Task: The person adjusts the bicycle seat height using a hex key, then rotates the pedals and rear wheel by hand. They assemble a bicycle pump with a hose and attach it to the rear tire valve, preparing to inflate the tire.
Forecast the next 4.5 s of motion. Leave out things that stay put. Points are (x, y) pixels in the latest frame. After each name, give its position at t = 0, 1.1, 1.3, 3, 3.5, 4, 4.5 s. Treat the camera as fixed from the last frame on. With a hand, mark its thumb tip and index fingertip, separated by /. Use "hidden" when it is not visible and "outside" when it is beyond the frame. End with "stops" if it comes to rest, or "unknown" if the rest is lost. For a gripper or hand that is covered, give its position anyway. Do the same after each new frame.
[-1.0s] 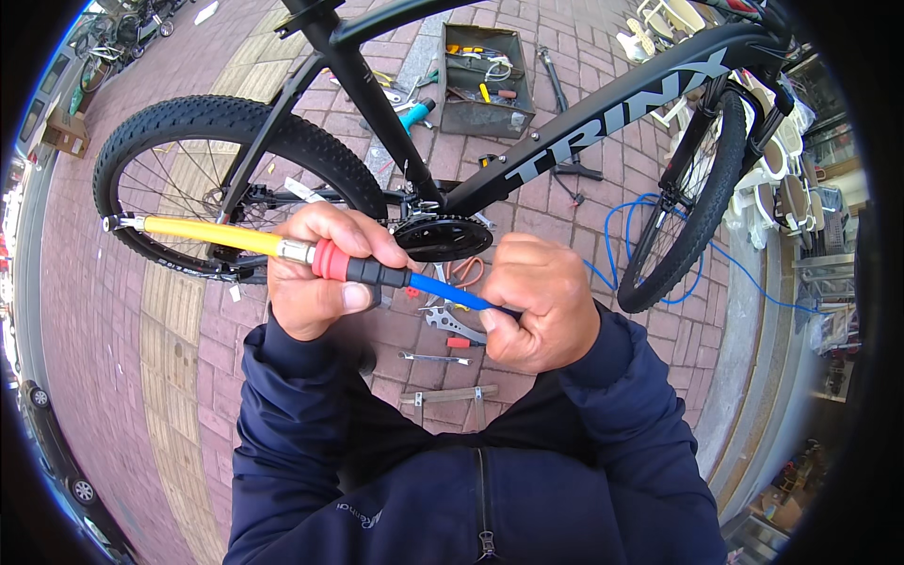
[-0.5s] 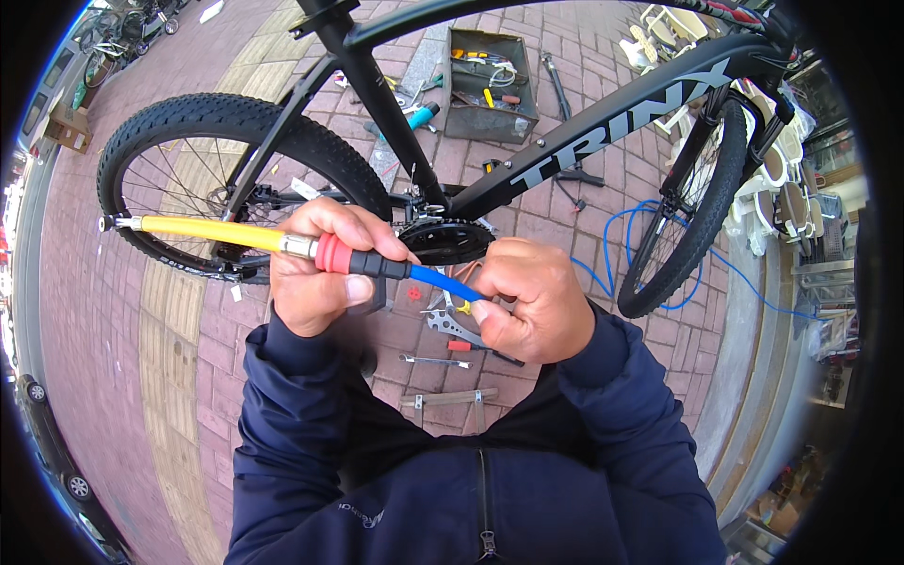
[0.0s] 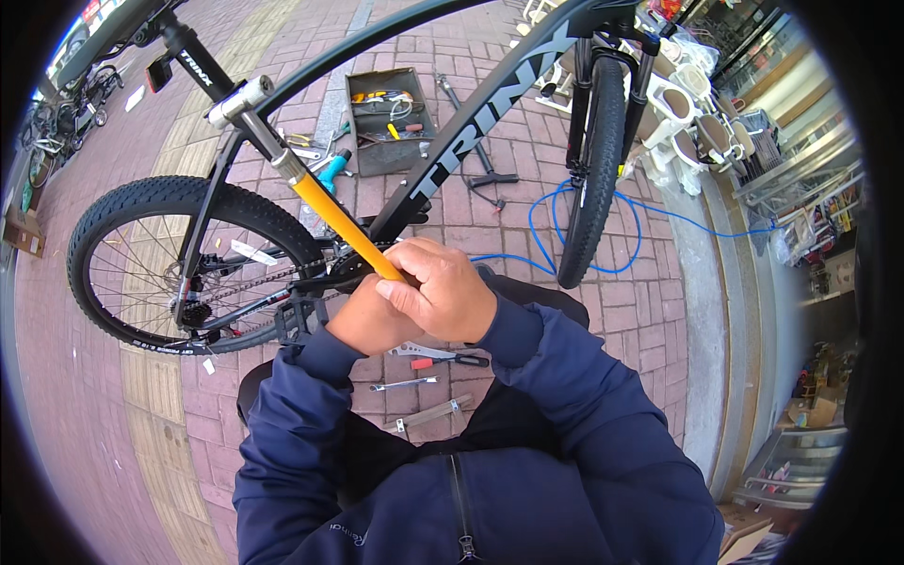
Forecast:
blue air hose with yellow inflator nozzle: (364, 247) (638, 380) (616, 363) hidden (505, 251) (528, 268) (523, 305)
left hand: (423, 318)/(430, 289) (393, 289)/(395, 269) (389, 291)/(391, 273) (398, 285)/(394, 266) (405, 281)/(406, 240) (394, 259)/(400, 244) (396, 259)/(400, 243)
right hand: (385, 289)/(390, 264) (637, 386)/(639, 382) (609, 368)/(608, 363) unknown

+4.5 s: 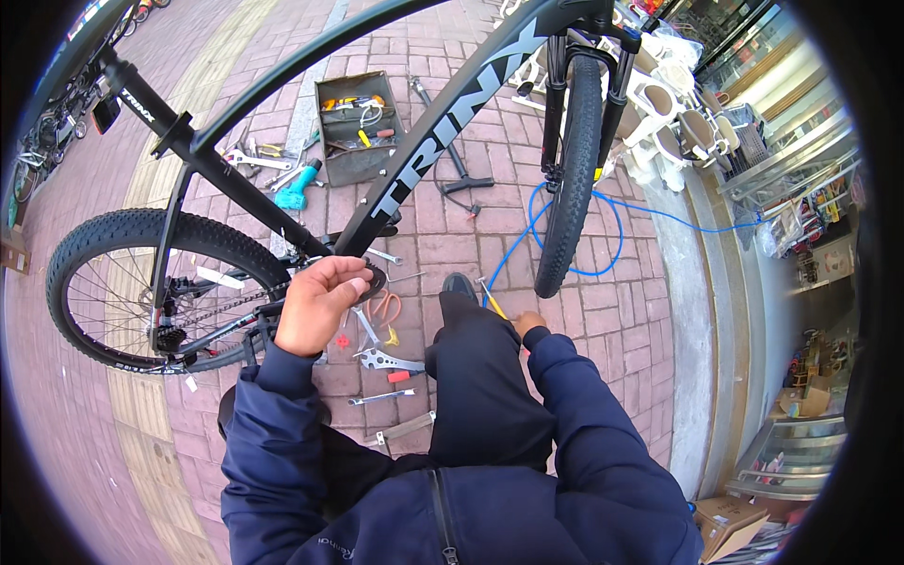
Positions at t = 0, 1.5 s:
blue air hose with yellow inflator nozzle: (501, 312) (476, 242)
left hand: (358, 283)/(362, 265) (301, 253)/(298, 254)
right hand: (504, 320)/(515, 320) (328, 287)/(331, 264)

